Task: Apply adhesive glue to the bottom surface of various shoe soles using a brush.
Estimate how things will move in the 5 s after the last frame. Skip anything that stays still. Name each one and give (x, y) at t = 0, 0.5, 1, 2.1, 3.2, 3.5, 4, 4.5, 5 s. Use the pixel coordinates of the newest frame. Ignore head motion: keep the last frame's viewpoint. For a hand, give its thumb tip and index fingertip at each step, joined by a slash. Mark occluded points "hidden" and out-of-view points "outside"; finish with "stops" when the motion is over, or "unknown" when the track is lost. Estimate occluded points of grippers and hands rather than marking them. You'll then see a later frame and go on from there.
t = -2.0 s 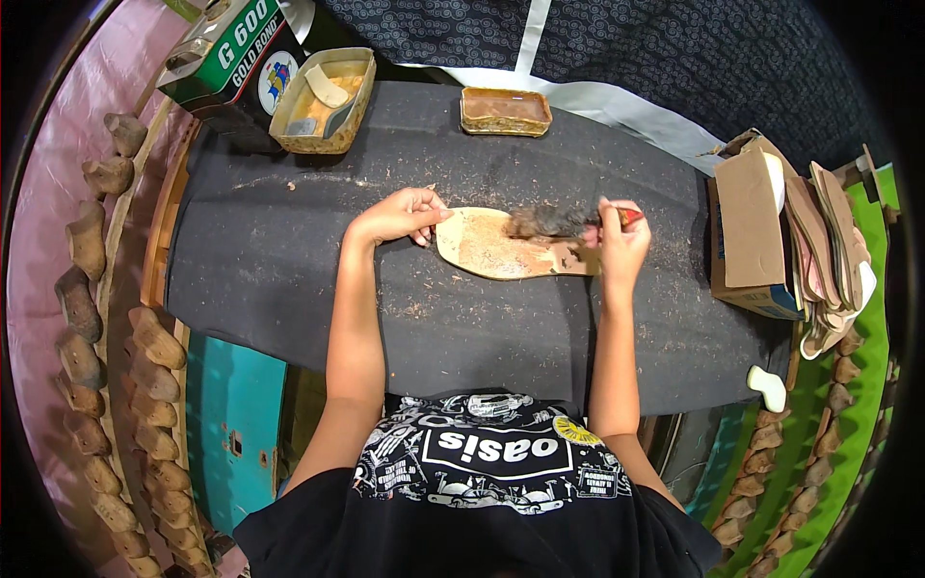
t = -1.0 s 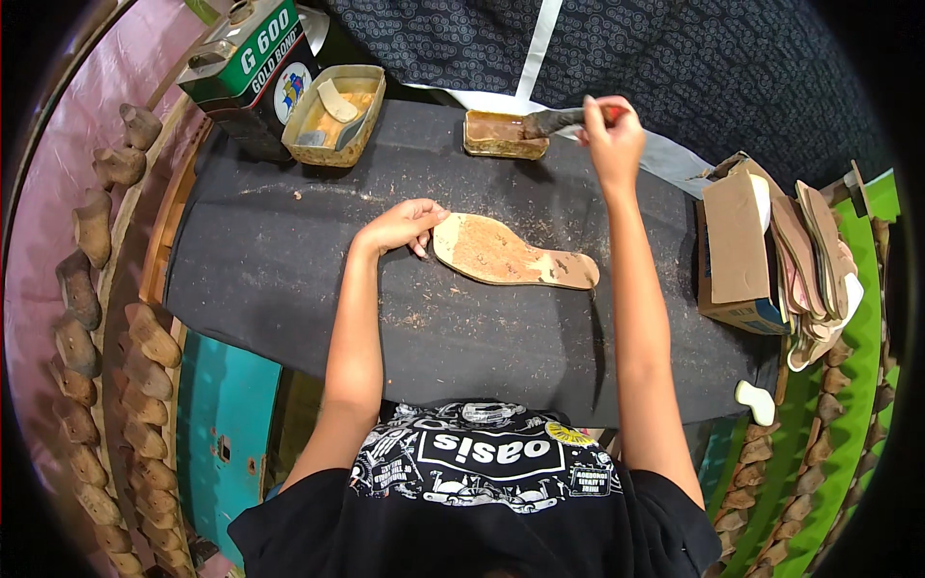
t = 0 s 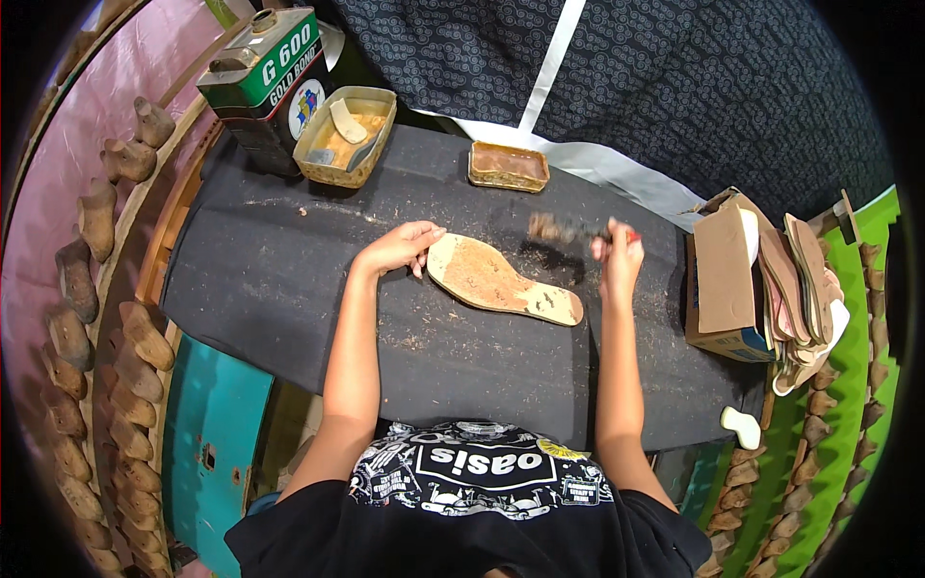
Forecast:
red-handled glue brush: (581, 233) (589, 306) (565, 297) (564, 309) (612, 319) (609, 320) (621, 323) (622, 320) (586, 300)
right hand: (614, 221)/(612, 230) (621, 295)/(621, 300) (595, 286)/(596, 291) (594, 295)/(595, 302) (643, 307)/(641, 314) (642, 304)/(637, 314) (656, 309)/(650, 318) (659, 309)/(651, 317) (623, 286)/(616, 294)

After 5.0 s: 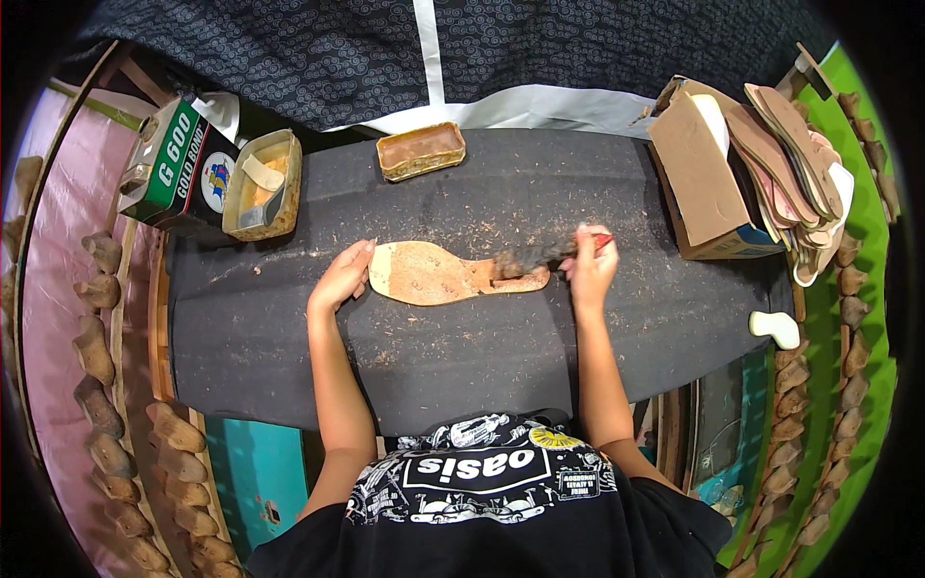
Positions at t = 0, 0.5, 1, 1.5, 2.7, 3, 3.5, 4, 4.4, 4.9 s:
tan shoe sole with cream toe: (455, 276) (456, 276) (456, 275) hidden (454, 275) (454, 274) (454, 272) (437, 277) (432, 284) (433, 290)
red-handled glue brush: (549, 256) (534, 257) (588, 252) (584, 256) (602, 250) (595, 250) (594, 237) (492, 135) (469, 134) (474, 139)
right hand: (584, 227)/(580, 237) (572, 230)/(568, 240) (630, 228)/(624, 238) (620, 227)/(616, 237) (639, 231)/(635, 239) (633, 232)/(628, 239) (631, 224)/(626, 232) (536, 118)/(515, 129) (506, 111)/(489, 125) (513, 122)/(505, 131)

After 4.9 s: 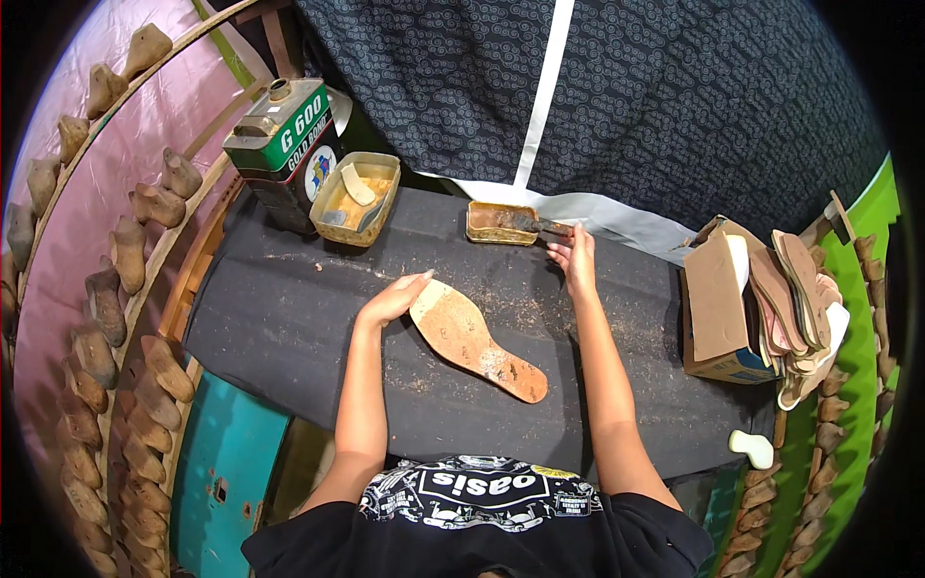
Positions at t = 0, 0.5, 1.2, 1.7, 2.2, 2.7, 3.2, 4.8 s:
tan shoe sole with cream toe: (474, 342) (479, 338) (470, 329) (323, 438) outside outside outside hidden
left hand: (430, 274)/(443, 289) (432, 271)/(439, 274) (412, 264)/(419, 263) (253, 394)/(262, 382) (237, 577)/(237, 569) outside (287, 567)/(282, 560) (754, 356)/(756, 341)
right hand: (582, 224)/(571, 229) (464, 255)/(469, 259) (438, 260)/(444, 267) (277, 366)/(293, 370) (238, 559)/(247, 557) (302, 522)/(304, 506) (327, 514)/(327, 505) (779, 383)/(785, 378)

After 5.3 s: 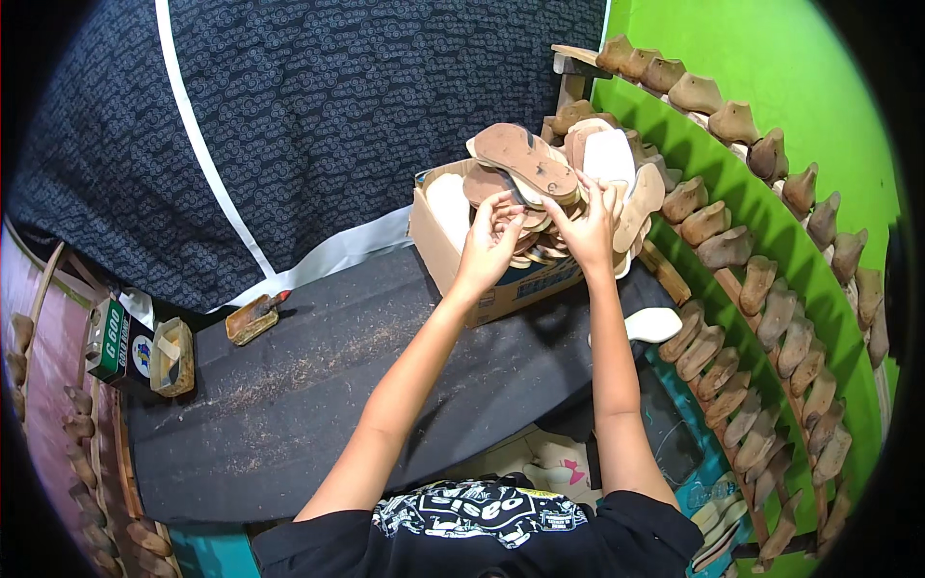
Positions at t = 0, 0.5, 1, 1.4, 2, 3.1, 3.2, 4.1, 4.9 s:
red-handled glue brush: (260, 309) (260, 309) (260, 309) (260, 309) (260, 309) (265, 307) (262, 307) (261, 314) (259, 387)
brown shoe sole with black marks: (526, 160) (527, 161) (502, 210) (360, 290) (287, 393) (293, 391) (291, 390) (290, 394) (286, 401)
left hand: (520, 218)/(510, 194) (508, 221)/(505, 202) (419, 222)/(472, 212) (293, 307)/(334, 285) (218, 397)/(249, 393) (227, 385)/(246, 388) (227, 386)/(244, 389) (233, 393)/(244, 397) (231, 396)/(241, 399)
right hand: (548, 204)/(582, 173) (550, 196)/(578, 172) (535, 256)/(572, 225) (428, 348)/(453, 300) (351, 394)/(338, 366) (284, 290)/(289, 292) (282, 292)/(284, 290) (289, 314)/(289, 303) (298, 371)/(296, 369)

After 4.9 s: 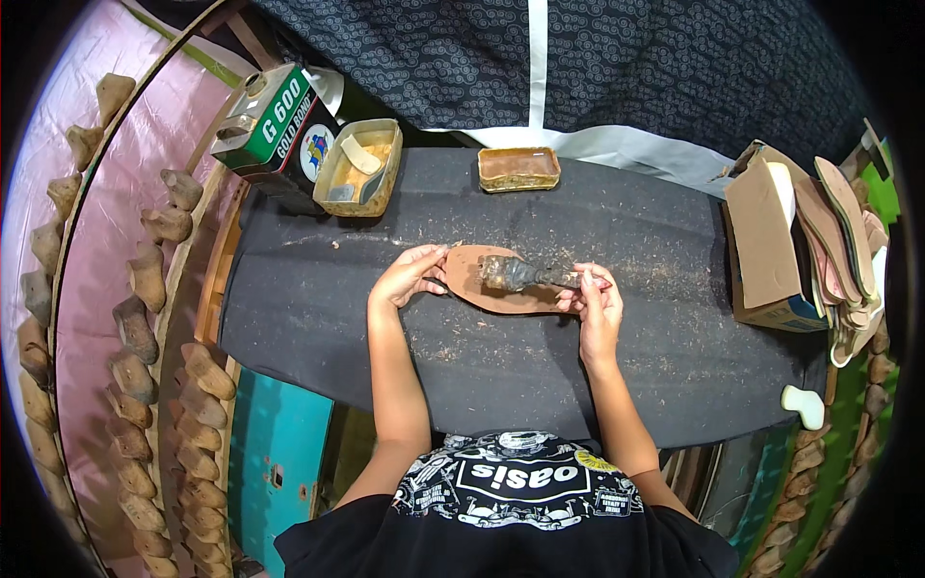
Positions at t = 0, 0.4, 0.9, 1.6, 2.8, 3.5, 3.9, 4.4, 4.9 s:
red-handled glue brush: (541, 275) (528, 289) (526, 290) (530, 291) (553, 287) (576, 283) (560, 282) (543, 272) (586, 277)
right hand: (589, 274)/(579, 267) (573, 284)/(564, 276) (569, 285)/(560, 277) (575, 282)/(566, 277) (600, 277)/(590, 273) (622, 273)/(614, 270) (600, 269)/(590, 266) (580, 274)/(571, 263) (627, 266)/(617, 262)

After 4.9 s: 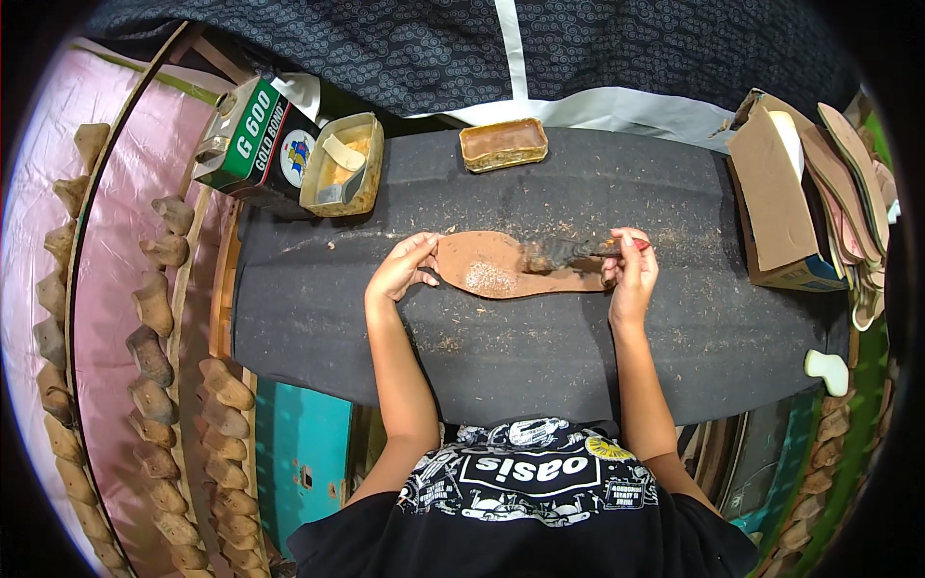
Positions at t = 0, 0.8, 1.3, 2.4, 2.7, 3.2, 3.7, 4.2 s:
red-handled glue brush: (581, 253) (570, 243) (572, 244) (519, 107) (534, 104) (571, 120) (577, 263) (568, 273)
right hand: (628, 235)/(617, 232) (619, 237)/(607, 233) (616, 232)/(604, 231) (506, 74)/(527, 82) (539, 68)/(552, 83) (604, 94)/(596, 105) (632, 240)/(616, 237) (623, 245)/(608, 244)

